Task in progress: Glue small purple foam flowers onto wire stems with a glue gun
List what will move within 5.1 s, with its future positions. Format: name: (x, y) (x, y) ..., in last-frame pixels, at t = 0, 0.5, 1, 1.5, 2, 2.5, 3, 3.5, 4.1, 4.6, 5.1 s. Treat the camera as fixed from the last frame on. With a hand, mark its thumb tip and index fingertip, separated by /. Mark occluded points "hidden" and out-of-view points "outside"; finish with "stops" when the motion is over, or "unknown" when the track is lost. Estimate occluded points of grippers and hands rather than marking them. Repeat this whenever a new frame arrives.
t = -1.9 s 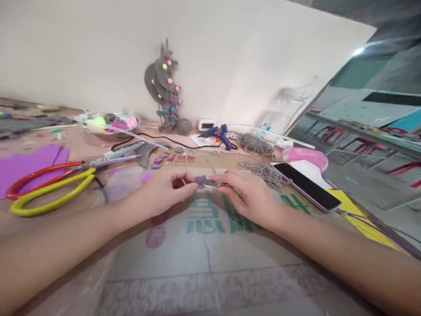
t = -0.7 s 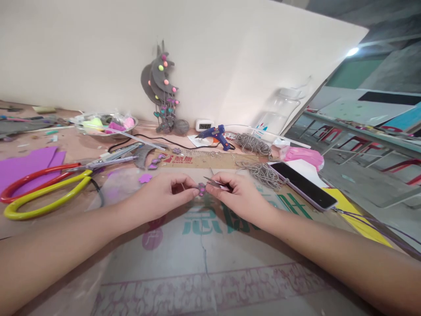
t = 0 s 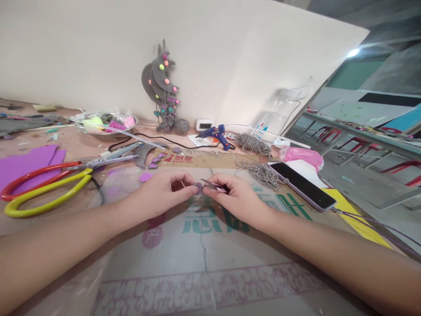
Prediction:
small purple and gray foam flower: (199, 188) (197, 185) (198, 186) (197, 188) (197, 186) (197, 188) (196, 182) (200, 185) (195, 180) stops
small metal thread snips: (214, 184) (210, 182) (210, 183) (209, 182) (209, 182) (209, 182) (216, 175) (217, 182) (214, 177) (209, 178) (207, 180)
right hand: (204, 190)/(207, 193) (218, 185)/(210, 176) (216, 187)/(209, 178) (218, 186)/(209, 179) (218, 186)/(210, 178) (217, 188)/(210, 179) (220, 182)/(214, 170) (206, 186)/(208, 194) (220, 184)/(209, 170) (224, 184)/(209, 174) (222, 186)/(209, 176)

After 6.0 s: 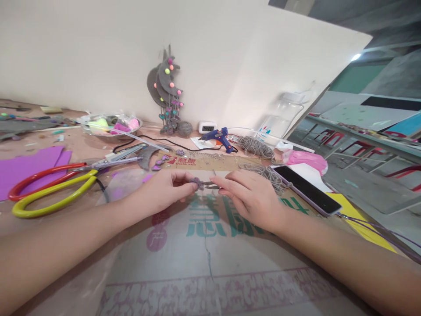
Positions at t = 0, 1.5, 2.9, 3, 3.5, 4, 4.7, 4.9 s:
small purple and gray foam flower: (198, 183) (208, 183) (204, 188) stops
small metal thread snips: (212, 185) (225, 181) (222, 183) (223, 182) (223, 180) (221, 184) stops
left hand: (199, 188)/(195, 194) (198, 187)/(195, 195) (202, 192)/(198, 202) (202, 190)/(198, 201) (199, 190)/(197, 197) stops
right hand: (224, 190)/(212, 179) (215, 180)/(217, 189) (210, 186)/(213, 195) (211, 184)/(216, 195) (212, 183)/(213, 193) (210, 186)/(214, 195) (209, 187)/(214, 198) (210, 187)/(210, 194)

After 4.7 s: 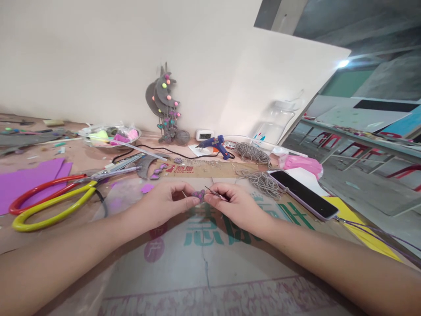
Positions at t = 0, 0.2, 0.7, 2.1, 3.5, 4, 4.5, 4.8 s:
small metal thread snips: (217, 194) (216, 194) (216, 192) (210, 194) (220, 188) stops
right hand: (205, 195)/(210, 206) (206, 195)/(207, 202) (206, 197)/(204, 197) (217, 198)/(209, 189) (212, 194)/(212, 186) (215, 190)/(211, 187) stops

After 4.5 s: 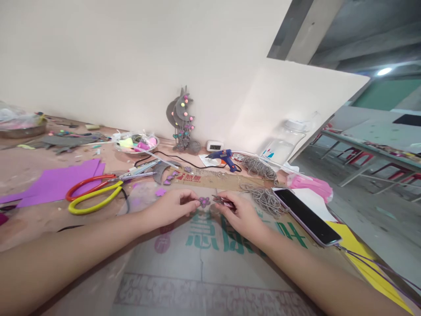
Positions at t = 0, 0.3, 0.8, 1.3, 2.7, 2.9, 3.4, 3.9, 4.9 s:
small purple and gray foam flower: (204, 202) (204, 203) (204, 202) (202, 199) (202, 204) (201, 204) (201, 204) (199, 204) (193, 198)
small metal thread snips: (222, 201) (224, 199) (225, 199) (218, 198) (217, 205) (217, 206) (216, 206) (214, 210) (207, 202)
left hand: (200, 203)/(198, 209) (200, 204)/(198, 209) (200, 206)/(197, 210) (201, 201)/(197, 205) (200, 205)/(200, 208) (200, 204)/(200, 205) (199, 206)/(199, 208) (199, 199)/(200, 203) (195, 192)/(189, 196)
right hand: (217, 204)/(215, 199) (218, 202)/(216, 198) (218, 201)/(216, 200) (207, 199)/(207, 203) (206, 205)/(205, 207) (205, 206)/(205, 207) (206, 206)/(205, 204) (212, 212)/(205, 206) (213, 207)/(208, 197)

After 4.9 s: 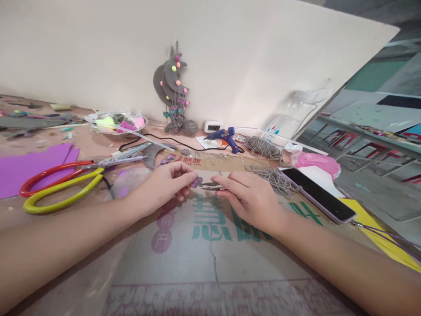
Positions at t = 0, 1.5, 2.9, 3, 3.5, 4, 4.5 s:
small purple and gray foam flower: (197, 182) (197, 182) (207, 190) (209, 188) (209, 189) (207, 192) (206, 188)
small metal thread snips: (214, 186) (213, 187) (226, 186) (227, 184) (228, 182) (226, 186) (227, 185)
left hand: (198, 174)/(192, 180) (200, 174)/(192, 179) (206, 185)/(202, 191) (207, 186)/(206, 190) (207, 193)/(204, 197) (207, 194)/(205, 198) (206, 190)/(204, 195)
right hand: (222, 191)/(214, 180) (220, 192)/(212, 182) (214, 188)/(218, 198) (215, 186)/(219, 196) (216, 187)/(220, 196) (213, 188)/(215, 198) (213, 188)/(217, 197)

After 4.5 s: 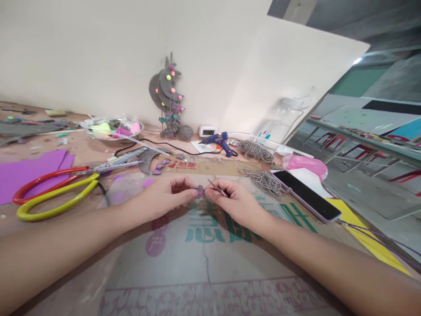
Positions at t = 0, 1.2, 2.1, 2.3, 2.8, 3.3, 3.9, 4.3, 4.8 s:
small metal thread snips: (218, 189) (211, 186) (210, 185) (209, 187) stops
right hand: (206, 191)/(210, 200) (214, 189)/(205, 182) (216, 189)/(205, 182) (215, 191)/(204, 183) (214, 193)/(204, 185) (213, 192)/(203, 186) (214, 191)/(204, 185) (215, 190)/(204, 183) (213, 194)/(203, 186)

